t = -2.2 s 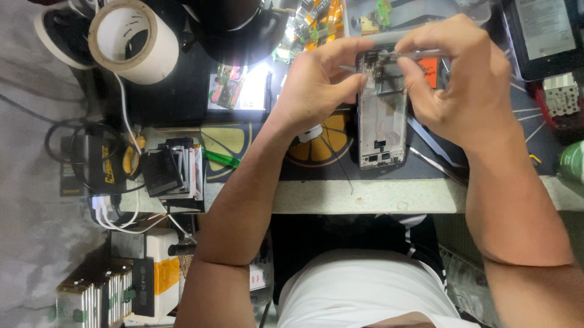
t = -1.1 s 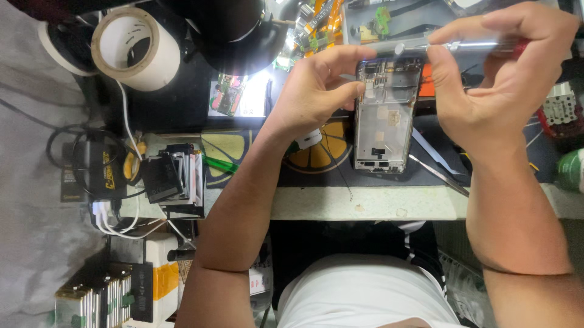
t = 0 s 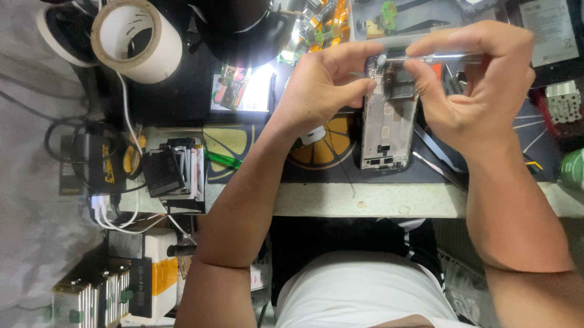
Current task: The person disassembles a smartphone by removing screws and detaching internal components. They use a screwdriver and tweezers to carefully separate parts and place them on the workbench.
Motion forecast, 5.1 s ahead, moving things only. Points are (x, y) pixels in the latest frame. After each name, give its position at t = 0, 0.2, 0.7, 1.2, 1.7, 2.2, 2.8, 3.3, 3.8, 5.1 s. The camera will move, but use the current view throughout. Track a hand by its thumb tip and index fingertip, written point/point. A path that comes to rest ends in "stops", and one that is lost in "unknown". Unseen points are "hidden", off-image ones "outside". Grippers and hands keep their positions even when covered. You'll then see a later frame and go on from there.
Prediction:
silver precision screwdriver with red cap: (443, 58) (442, 62) (468, 49) (444, 67) (431, 71) (416, 88) (419, 78) (417, 76) stops
left hand: (373, 82)/(380, 47) (373, 83)/(380, 47) (367, 82)/(379, 48) (360, 81)/(379, 50) (362, 78)/(378, 48) (354, 77)/(374, 49) (353, 78)/(374, 49) (353, 78)/(373, 49) (358, 73)/(371, 48) (361, 70)/(373, 47)
right hand: (412, 68)/(458, 40) (413, 66)/(453, 45) (436, 60)/(489, 38) (419, 74)/(461, 47) (403, 76)/(443, 52) (395, 80)/(424, 66) (385, 83)/(428, 54) (393, 80)/(430, 53) (394, 82)/(432, 57) (400, 80)/(431, 58)

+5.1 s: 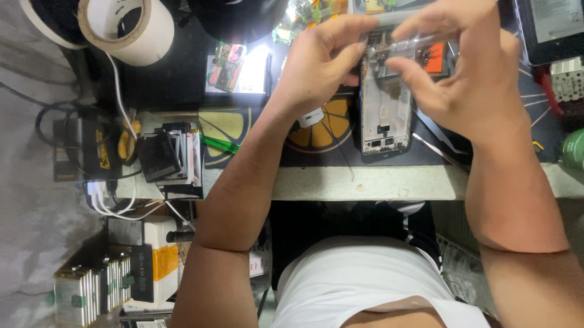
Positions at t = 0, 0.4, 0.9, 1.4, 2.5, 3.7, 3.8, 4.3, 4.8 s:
silver precision screwdriver with red cap: (422, 42) (434, 37) (458, 12) (448, 15) (438, 26) (442, 89) (441, 89) (433, 93) (435, 96)
left hand: (363, 44)/(376, 19) (364, 45)/(374, 33) (372, 45)/(376, 38) (374, 42)/(377, 41) (377, 59)/(386, 23) (380, 58)/(383, 28) (379, 59)/(383, 29) (377, 58)/(380, 39) (380, 62)/(381, 48)
right hand: (404, 51)/(439, 24) (418, 53)/(448, 22) (443, 38)/outside (428, 38)/(452, 14) (464, 33)/(479, 24) (407, 73)/(420, 72) (407, 73)/(419, 72) (398, 76)/(406, 70) (398, 75)/(406, 69)

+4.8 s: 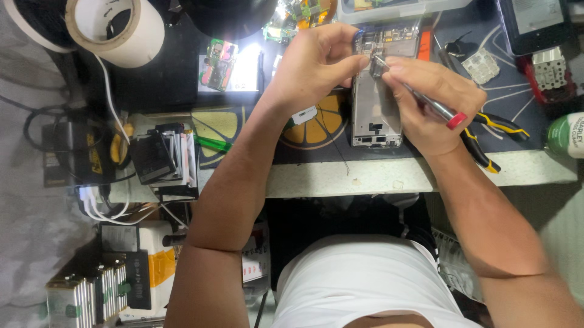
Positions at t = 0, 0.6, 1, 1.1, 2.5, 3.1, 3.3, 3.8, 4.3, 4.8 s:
opened smartphone chassis: (381, 87) (381, 84) (383, 88) (384, 88) (376, 98) (373, 96) (375, 96) stops
silver precision screwdriver with red cap: (422, 95) (433, 76) (424, 12) (411, 3) (385, 24) (451, 28) (477, 35) (471, 41) (474, 37) (462, 57)
right hand: (384, 74)/(392, 67) (397, 64)/(404, 64) (419, 22)/(417, 17) (406, 15)/(409, 10) (378, 19)/(385, 22) (479, 12)/(448, 38) (449, 31)/(450, 42) (443, 38)/(451, 43) (453, 37)/(454, 41) (432, 59)/(505, 27)

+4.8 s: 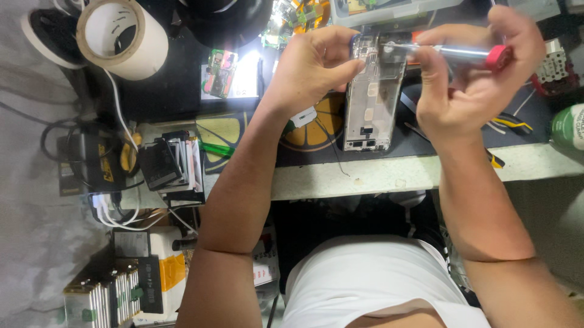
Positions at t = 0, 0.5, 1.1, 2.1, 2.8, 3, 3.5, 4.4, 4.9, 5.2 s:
silver precision screwdriver with red cap: (452, 52) (435, 51) (417, 24) (415, 22) (413, 23) (412, 23) (403, 20) (392, 23) stops
left hand: (363, 62)/(364, 43) (363, 62)/(364, 45) (360, 62)/(362, 47) (358, 65)/(359, 11) (359, 65)/(360, 15) (358, 63)/(356, 34) (358, 61)/(361, 38) (360, 55)/(354, 49) (358, 49)/(356, 48) (353, 47)/(358, 39)
right hand: (423, 56)/(490, 21) (403, 54)/(463, 22) (405, 36)/(415, 22) (408, 40)/(419, 19) (403, 37)/(420, 14) (405, 39)/(420, 18) (421, 28)/(419, 21) (418, 17)/(410, 17) (398, 32)/(396, 26) (417, 18)/(403, 22)

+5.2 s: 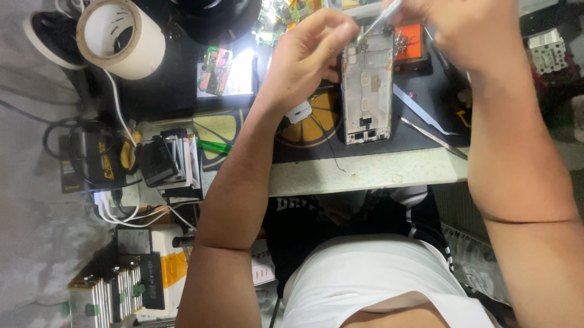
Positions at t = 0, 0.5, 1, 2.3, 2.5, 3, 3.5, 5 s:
silver precision screwdriver with red cap: (389, 12) (387, 16) (377, 18) (369, 37) (368, 40) (365, 42) (376, 39) (370, 57)
left hand: (349, 39)/(354, 31) (354, 59)/(353, 16) (354, 57)/(351, 16) (353, 61)/(343, 43) (353, 61)/(344, 41) (352, 61)/(343, 41) (351, 58)/(338, 33) (352, 55)/(354, 9)
right hand: (411, 8)/(397, 13) (378, 38)/(382, 25) (369, 41)/(376, 33) (372, 46)/(375, 42) (367, 46)/(377, 41) (367, 43)/(374, 40) (372, 35)/(375, 33) (374, 56)/(368, 43)

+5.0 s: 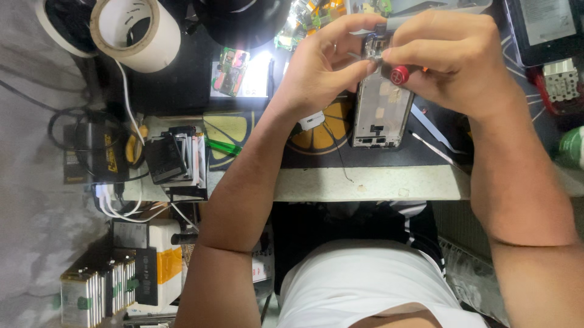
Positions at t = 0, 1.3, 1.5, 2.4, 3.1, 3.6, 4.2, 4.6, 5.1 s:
silver precision screwdriver with red cap: (393, 70) (419, 37) (397, 51) (471, 21) (411, 33) (412, 37) (397, 57) (410, 38) (419, 28)
left hand: (374, 66)/(381, 21) (369, 63)/(376, 29) (369, 64)/(377, 29) (370, 65)/(376, 24) (373, 68)/(378, 21) (375, 77)/(384, 30) stops
right hand: (396, 69)/(393, 56) (403, 46)/(407, 39) (386, 64)/(397, 48) outside/(466, 22) (389, 69)/(389, 32) (389, 65)/(389, 34) (395, 67)/(396, 54) (423, 32)/(409, 40) (421, 32)/(421, 40)

